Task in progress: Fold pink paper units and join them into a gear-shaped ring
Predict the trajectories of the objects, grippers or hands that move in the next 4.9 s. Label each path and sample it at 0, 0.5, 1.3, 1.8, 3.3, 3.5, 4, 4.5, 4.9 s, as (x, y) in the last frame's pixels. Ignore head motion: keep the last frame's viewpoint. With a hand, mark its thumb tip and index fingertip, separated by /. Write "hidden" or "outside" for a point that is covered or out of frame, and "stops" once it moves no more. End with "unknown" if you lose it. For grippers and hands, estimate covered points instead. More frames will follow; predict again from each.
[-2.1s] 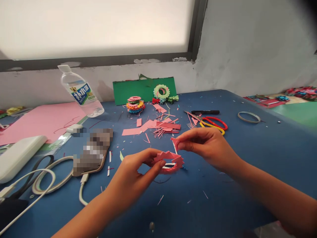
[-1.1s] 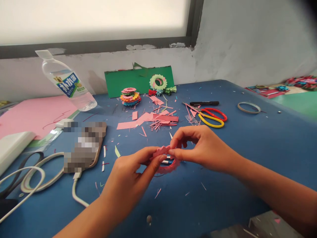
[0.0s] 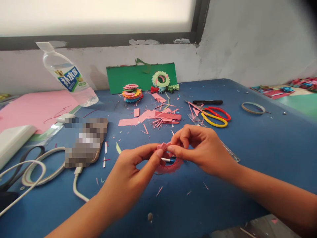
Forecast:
pink gear-shaped paper ring: (168, 160) (167, 161) (169, 153) (170, 157) (165, 154) (165, 153) (161, 151) (160, 151) (166, 154)
folded pink paper unit: (166, 147) (165, 148) (171, 170) (173, 174) (164, 172) (164, 170) (160, 169) (164, 169) (168, 170)
left hand: (165, 153)/(176, 148) (165, 155)/(176, 158) (156, 167)/(167, 167) (155, 171)/(168, 171) (164, 174)/(165, 176) (165, 172)/(164, 174) (161, 169)/(160, 171) (162, 172)/(159, 177) (160, 171)/(161, 179)
right hand: (170, 150)/(189, 150) (169, 150)/(191, 150) (180, 163)/(175, 167) (183, 165)/(190, 182) (173, 174)/(171, 177) (176, 177)/(171, 175) (171, 169)/(166, 172) (169, 165)/(163, 170) (178, 166)/(176, 172)

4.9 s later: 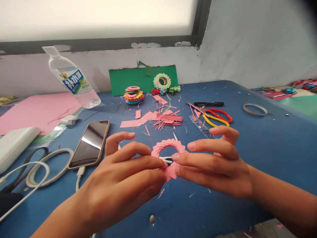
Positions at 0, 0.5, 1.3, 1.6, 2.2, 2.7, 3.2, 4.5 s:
pink gear-shaped paper ring: (168, 156) (169, 164) (168, 168) (168, 164) (169, 161) (170, 159) (171, 159) (165, 173)
folded pink paper unit: (171, 172) (172, 182) (169, 187) (169, 179) (169, 157) (168, 147) (169, 147) hidden
left hand: (163, 173)/(164, 182) (160, 186)/(170, 190) (160, 176)/(160, 197) (160, 176)/(164, 188) (161, 163)/(172, 160) (160, 153)/(166, 143) (164, 155)/(169, 147) (166, 160)/(174, 163)
right hand: (181, 169)/(179, 175) (180, 176)/(176, 183) (176, 178)/(173, 185) (174, 170)/(169, 173) (173, 157)/(171, 160) (172, 149)/(168, 138) (171, 156)/(175, 148) (171, 158)/(171, 156)

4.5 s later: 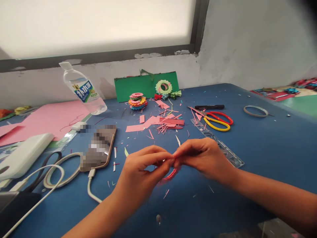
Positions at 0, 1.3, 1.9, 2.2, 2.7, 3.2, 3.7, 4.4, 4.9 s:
pink gear-shaped paper ring: (169, 172) (172, 152) (177, 149) (178, 156) (179, 155) (177, 158) (175, 156) (175, 159) (178, 162)
folded pink paper unit: hidden (171, 151) (176, 160) (179, 169) (180, 170) (176, 175) (174, 174) (175, 177) (180, 184)
left hand: (170, 160)/(177, 163) (166, 158)/(169, 159) (166, 161)/(170, 163) (163, 169)/(175, 172) (169, 171)/(175, 169) (168, 170)/(170, 172) (164, 174)/(171, 179) (168, 184)/(177, 190) (178, 191)/(180, 196)
right hand: (175, 159)/(174, 157) (183, 161)/(177, 161) (190, 175)/(185, 178) (188, 182)/(187, 187) (192, 182)/(190, 190) (188, 189)/(187, 195) (184, 190)/(185, 193) (191, 195)/(183, 195) (208, 197)/(207, 205)

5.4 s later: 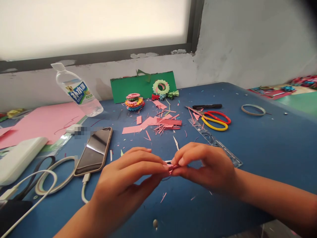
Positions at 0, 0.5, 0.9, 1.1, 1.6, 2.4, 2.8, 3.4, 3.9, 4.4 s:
pink gear-shaped paper ring: (170, 168) (170, 153) (170, 163) (171, 142) (178, 138) stops
folded pink paper unit: (170, 169) (175, 157) (174, 173) (171, 164) (167, 150) (169, 155) (168, 157) (166, 153) (165, 155) (166, 156)
left hand: (162, 172)/(169, 173) (159, 163)/(161, 157) (164, 173)/(170, 170) (160, 158)/(162, 146) (168, 152)/(168, 154) (171, 160)/(170, 161) (171, 161)/(172, 165) (168, 155)/(168, 156) (169, 154)/(170, 157) (166, 152)/(172, 150)
right hand: (175, 176)/(182, 172) (190, 165)/(191, 175) (187, 186)/(188, 195) (179, 145)/(179, 145) (179, 131)/(178, 127) (178, 164)/(170, 164) (176, 164)/(169, 163) (174, 160)/(172, 160) (171, 160)/(166, 154) (174, 160)/(165, 157)

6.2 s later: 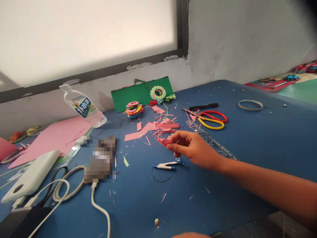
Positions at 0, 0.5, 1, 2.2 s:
folded pink paper unit: (165, 141) (164, 143) (161, 156) (161, 175)
right hand: (166, 147)/(170, 146) (166, 148)/(169, 146) (165, 162)/(165, 155) (167, 163)/(167, 167)

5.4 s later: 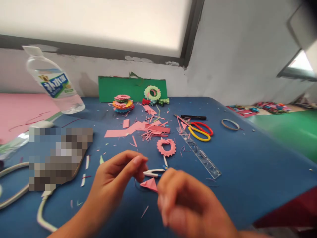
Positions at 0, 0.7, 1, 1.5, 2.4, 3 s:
left hand: (141, 160)/(146, 165) (143, 170)/(151, 164) (142, 169)/(154, 164) (147, 166)/(151, 164) (144, 158)/(150, 162) (146, 161)/(154, 166)

